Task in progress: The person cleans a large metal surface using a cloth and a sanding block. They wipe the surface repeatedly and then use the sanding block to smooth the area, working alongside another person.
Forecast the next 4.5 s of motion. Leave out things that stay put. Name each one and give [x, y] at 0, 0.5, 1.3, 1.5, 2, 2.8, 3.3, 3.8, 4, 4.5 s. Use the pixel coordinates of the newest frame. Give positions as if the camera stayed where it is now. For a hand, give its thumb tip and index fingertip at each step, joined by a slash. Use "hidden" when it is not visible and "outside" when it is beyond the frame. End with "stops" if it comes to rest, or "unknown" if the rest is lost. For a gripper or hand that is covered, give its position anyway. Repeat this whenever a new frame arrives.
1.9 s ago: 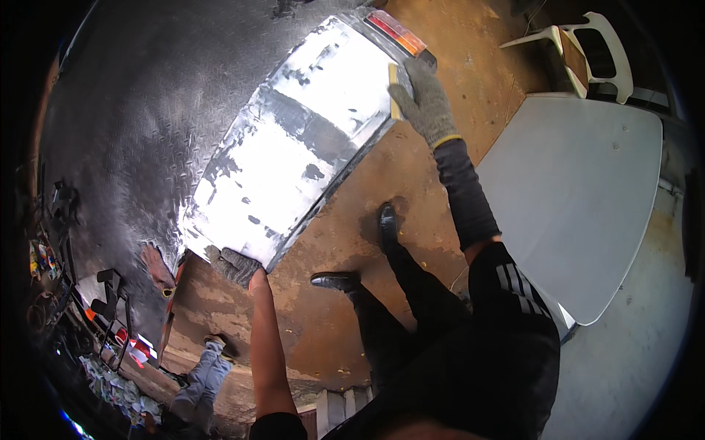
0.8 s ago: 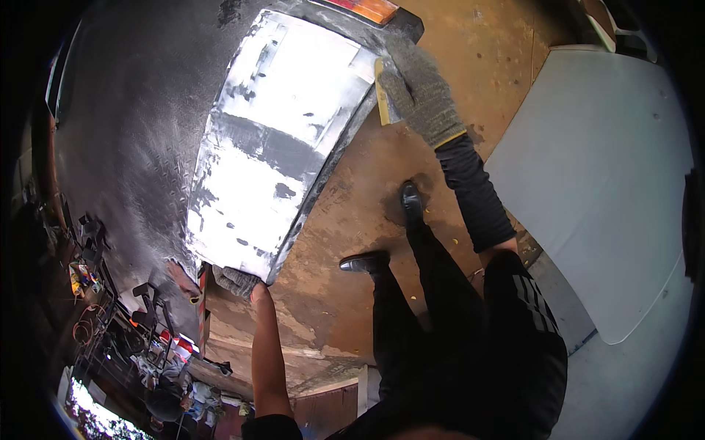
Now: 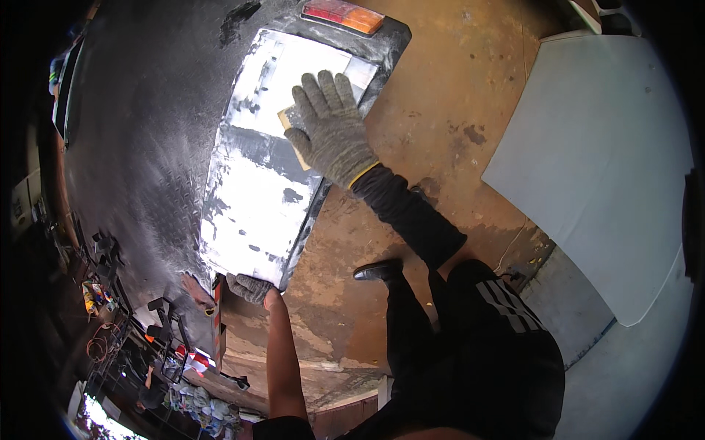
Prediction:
yellow and grey sanding block: [297, 134] [343, 84] [242, 87] [237, 114] [251, 78] [236, 152] [275, 49] [273, 68] stops
left hand: [234, 283]/[224, 281] [235, 279]/[225, 278] [242, 273]/[232, 273] [242, 276]/[234, 276] [246, 278]/[238, 277] [227, 267]/[234, 281] [228, 267]/[236, 281] [229, 269]/[236, 285] [232, 269]/[238, 285] [234, 272]/[240, 287]
right hand: [282, 122]/[296, 77] [330, 73]/[356, 42] [227, 89]/[227, 43] [223, 107]/[217, 70] [232, 103]/[231, 73] [217, 149]/[213, 123] [247, 56]/[254, 51] [257, 67]/[245, 75] [251, 80]/[244, 86] [251, 75]/[243, 76]

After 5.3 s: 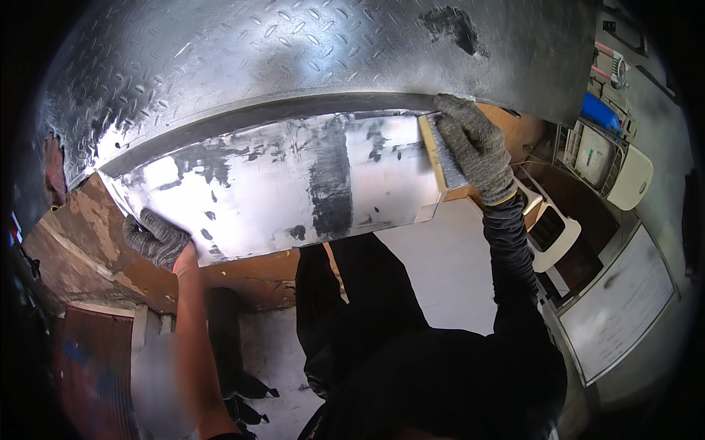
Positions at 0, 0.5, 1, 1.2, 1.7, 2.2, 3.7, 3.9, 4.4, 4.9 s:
yellow and grey sanding block: [443, 155] [422, 143] [427, 141] [430, 137] [420, 148] [417, 145] [389, 136] [392, 138] [424, 152] [431, 163]
left hand: [145, 208]/[133, 215] [151, 219]/[131, 213] [151, 223]/[131, 218] [148, 220]/[132, 217] [150, 230]/[133, 226] [157, 234]/[136, 231] [150, 197]/[134, 206] [148, 199]/[133, 208] [146, 224]/[132, 225] [164, 239]/[136, 230]
right hand: [445, 127]/[439, 105] [399, 155]/[407, 102] [405, 148]/[400, 102] [411, 145]/[405, 103] [402, 145]/[407, 108] [392, 138]/[408, 98] [386, 105]/[381, 78] [384, 99]/[377, 76] [437, 126]/[455, 96] [438, 126]/[461, 101]

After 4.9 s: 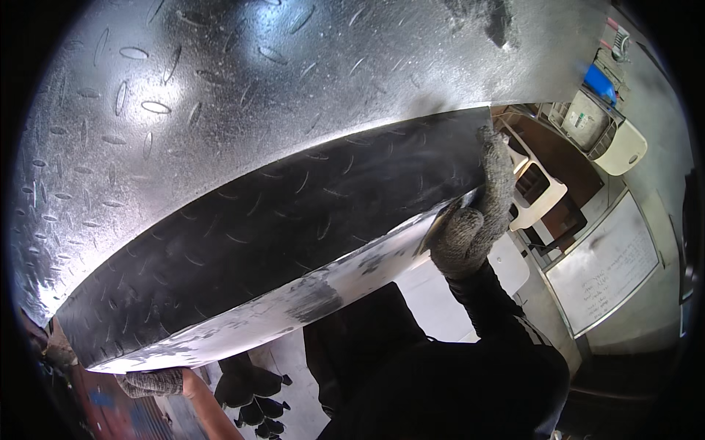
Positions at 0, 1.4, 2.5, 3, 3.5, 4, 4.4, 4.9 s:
yellow and grey sanding block: [436, 228] [303, 297] [254, 349] stops
left hand: [152, 353]/[126, 363] [108, 330]/[95, 329] [108, 324]/[95, 326] [111, 332]/[96, 327] [110, 328]/[97, 326] [112, 337]/[96, 335] [333, 252]/[330, 215] [343, 228]/[329, 179]
right hand: [458, 201]/[485, 136] [290, 279]/[315, 236] [364, 237]/[391, 184] [351, 262]/[364, 220] [329, 273]/[339, 227] [426, 211]/[472, 168] [429, 183]/[474, 142] [423, 179]/[468, 142]

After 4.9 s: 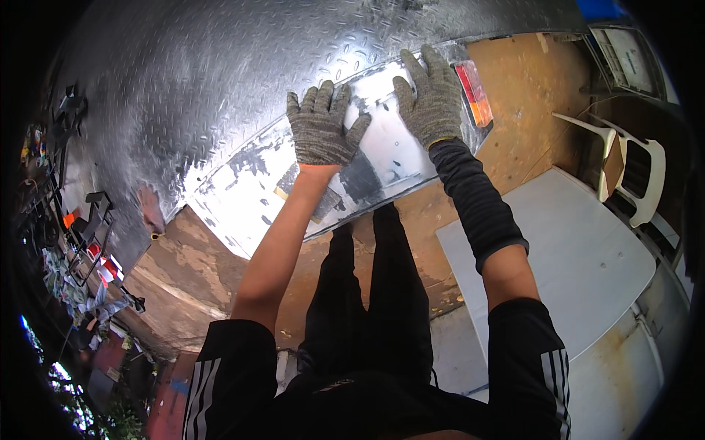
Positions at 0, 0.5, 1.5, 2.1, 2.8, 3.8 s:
left hand: [364, 119]/[342, 87] [363, 120]/[339, 91] [294, 150]/[275, 121] [258, 198]/[248, 182] [258, 196]/[238, 176] [283, 244]/[276, 217]

